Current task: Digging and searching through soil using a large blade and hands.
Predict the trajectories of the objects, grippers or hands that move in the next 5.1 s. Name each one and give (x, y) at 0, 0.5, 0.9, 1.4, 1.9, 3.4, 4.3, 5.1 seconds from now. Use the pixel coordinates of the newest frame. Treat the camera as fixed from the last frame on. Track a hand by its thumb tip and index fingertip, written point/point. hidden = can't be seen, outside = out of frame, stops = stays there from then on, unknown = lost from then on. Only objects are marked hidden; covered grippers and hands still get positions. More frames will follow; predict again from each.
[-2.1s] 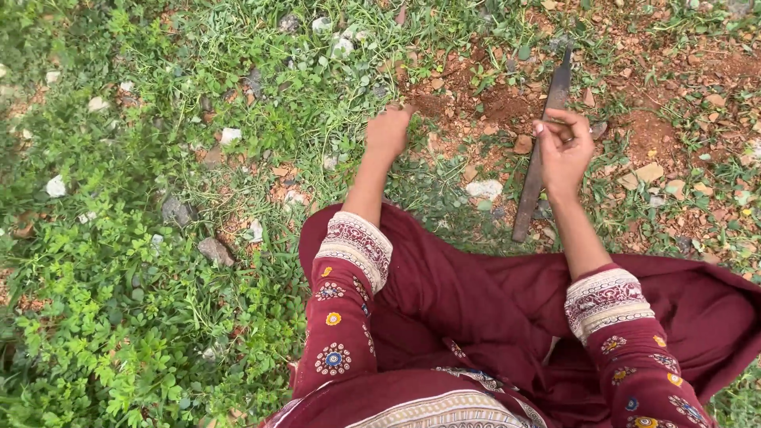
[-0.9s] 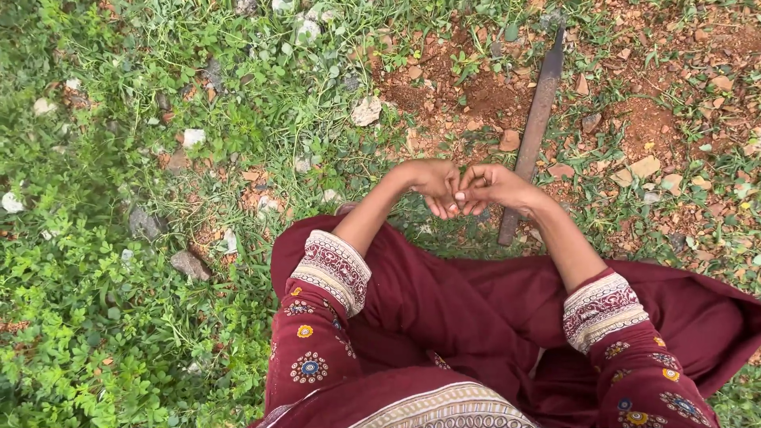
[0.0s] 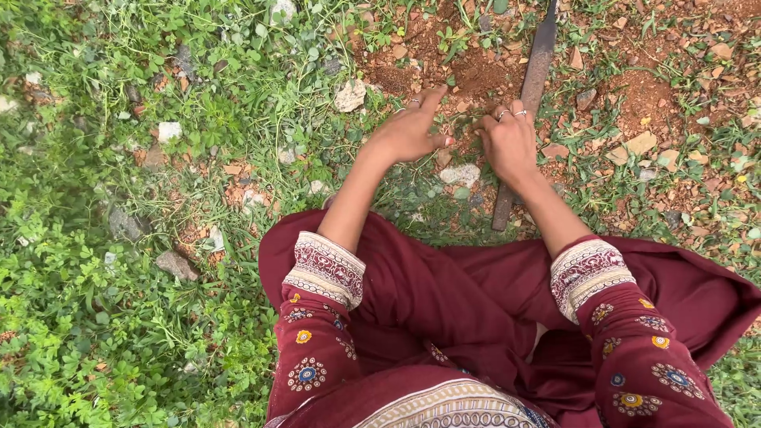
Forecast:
long rusty metal blade: (529, 105) (529, 105) (529, 105) (529, 105) (529, 105) (527, 111) (531, 112) (527, 124)
left hand: (448, 145)/(442, 84) (447, 147)/(439, 108) (447, 149)/(441, 116) (460, 142)/(462, 103) (451, 133)/(459, 125) (423, 72)/(395, 64) (473, 133)/(470, 129) (506, 157)/(517, 177)
right hand: (481, 133)/(477, 113) (477, 140)/(480, 105) (473, 132)/(475, 122) (471, 128)/(473, 131) (470, 143)/(471, 138) (520, 131)/(533, 104) (508, 151)/(550, 98) (504, 145)/(554, 110)

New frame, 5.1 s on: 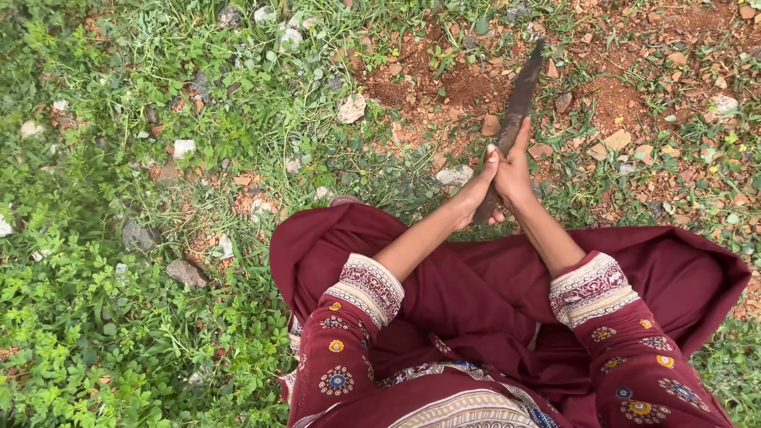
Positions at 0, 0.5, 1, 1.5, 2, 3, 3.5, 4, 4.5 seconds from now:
long rusty metal blade: (510, 130) (523, 133) (542, 127) (469, 90) (531, 101) (482, 94) (493, 99) (474, 98) (489, 164)
left hand: (492, 155)/(504, 176) (514, 158)/(512, 181) (515, 154)/(508, 163) (488, 162)/(483, 157) (508, 167)/(505, 178) (501, 159)/(502, 166) (496, 174)/(496, 177) (479, 143)/(472, 154) (498, 222)/(488, 233)
right hand: (490, 148)/(532, 115) (505, 145)/(550, 122) (512, 127)/(567, 110) (466, 111)/(484, 73) (516, 111)/(551, 83) (477, 102)/(498, 64) (480, 120)/(509, 84) (498, 143)/(492, 132) (510, 155)/(492, 156)

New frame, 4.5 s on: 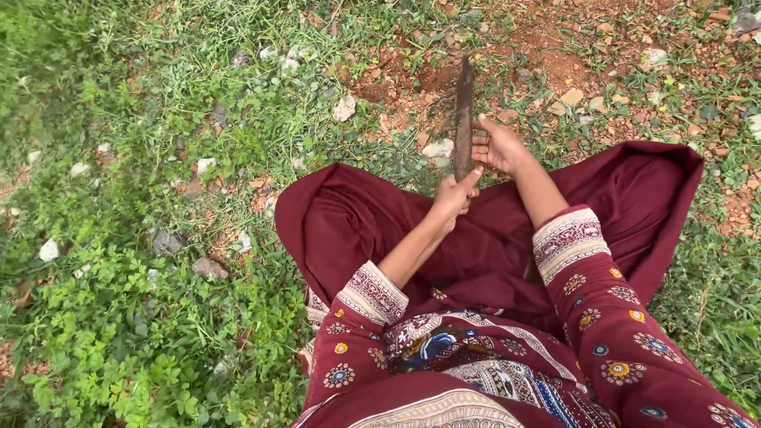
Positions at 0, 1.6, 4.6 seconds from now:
long rusty metal blade: (464, 128) (662, 15) outside
left hand: (479, 170)/(473, 183) (391, 6)/outside outside
right hand: (481, 120)/(468, 127) (653, 53)/outside outside

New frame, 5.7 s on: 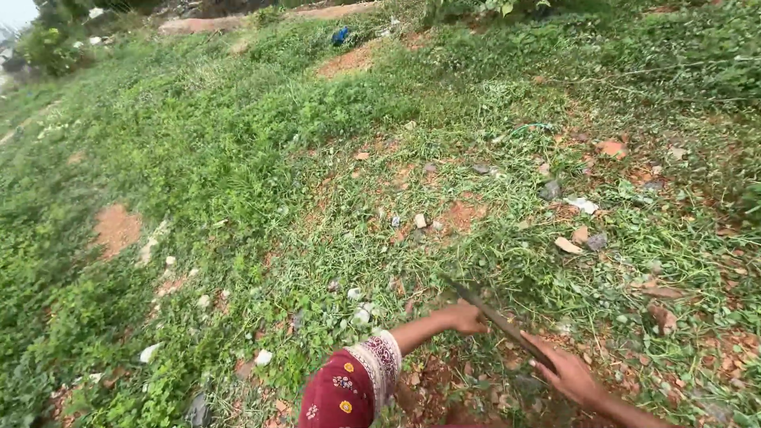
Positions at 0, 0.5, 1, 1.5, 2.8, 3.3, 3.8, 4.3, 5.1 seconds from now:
long rusty metal blade: (517, 336) (511, 381) (419, 370) (446, 387) (422, 401) (347, 427) (376, 407) (413, 368) (395, 381)
left hand: (483, 330)/(469, 328) (483, 415)/(502, 368) (399, 382)/(417, 370) (438, 406)/(441, 391) (409, 383)/(430, 385) (335, 402)/(346, 404) (385, 392)/(378, 397) (424, 359)/(422, 356) (408, 374)/(399, 371)
right hand: (532, 363)/(523, 327) (519, 409)/(507, 355) (407, 377)/(400, 351) (440, 397)/(442, 371) (418, 414)/(410, 372) outside (400, 425)/(394, 425) (419, 399)/(416, 393) (411, 413)/(406, 409)

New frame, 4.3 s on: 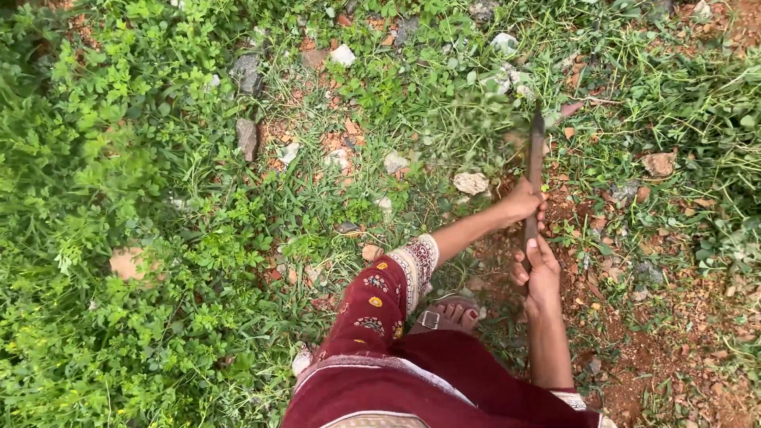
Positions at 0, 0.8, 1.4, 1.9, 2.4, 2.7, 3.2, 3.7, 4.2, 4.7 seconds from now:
long rusty metal blade: (533, 200) (502, 199) (481, 211) (505, 214) (467, 213) (468, 217) (547, 212) (530, 205) (597, 207) (562, 208)
left hand: (544, 195)/(540, 189) (515, 198)/(501, 187) (503, 212)/(481, 209) (528, 208)/(504, 200) (485, 211)/(470, 207) (483, 206)/(476, 212) (569, 218)/(554, 218) (550, 206)/(529, 198) (621, 221)/(600, 202) (580, 214)/(565, 202)
right hand: (534, 241)/(527, 230) (514, 247)/(506, 236) (512, 261)/(501, 244) (530, 257)/(518, 241) (471, 267)/(480, 243) (485, 256)/(481, 234) (529, 258)/(541, 237) (558, 260)/(545, 236) (575, 263)/(596, 236) (567, 262)/(571, 239)

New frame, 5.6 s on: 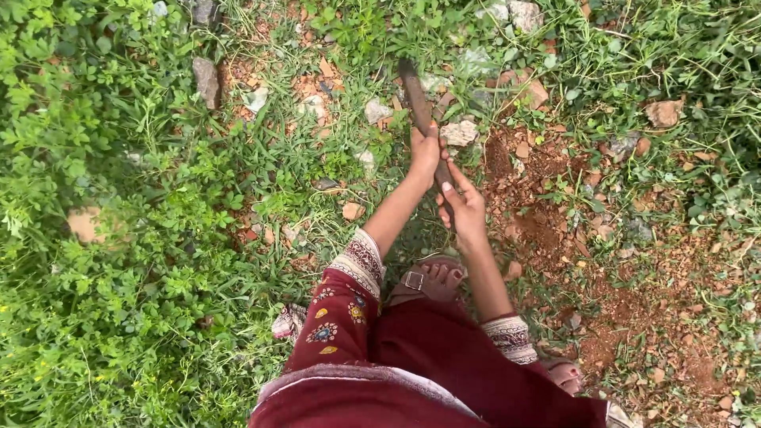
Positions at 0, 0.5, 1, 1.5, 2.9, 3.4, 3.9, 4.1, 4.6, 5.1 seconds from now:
long rusty metal blade: (432, 143) (455, 141) (421, 137) (495, 143) (601, 170) (644, 202) outside outside (636, 176) hidden
left hand: (435, 125)/(433, 131) (472, 146)/(463, 140) (443, 135)/(418, 131) (520, 162)/(492, 141) (585, 215)/(590, 174) (596, 202)/(598, 147) (601, 183)/(611, 171) (594, 224)/(597, 210) (515, 284)/(520, 267) (524, 275)/(514, 262)
right hand: (445, 186)/(451, 163) (439, 209)/(462, 182) (436, 192)/(442, 169) (488, 209)/(497, 191) (507, 221)/(564, 224) (657, 226)/(652, 189) outside outside (649, 200)/(645, 193) outside

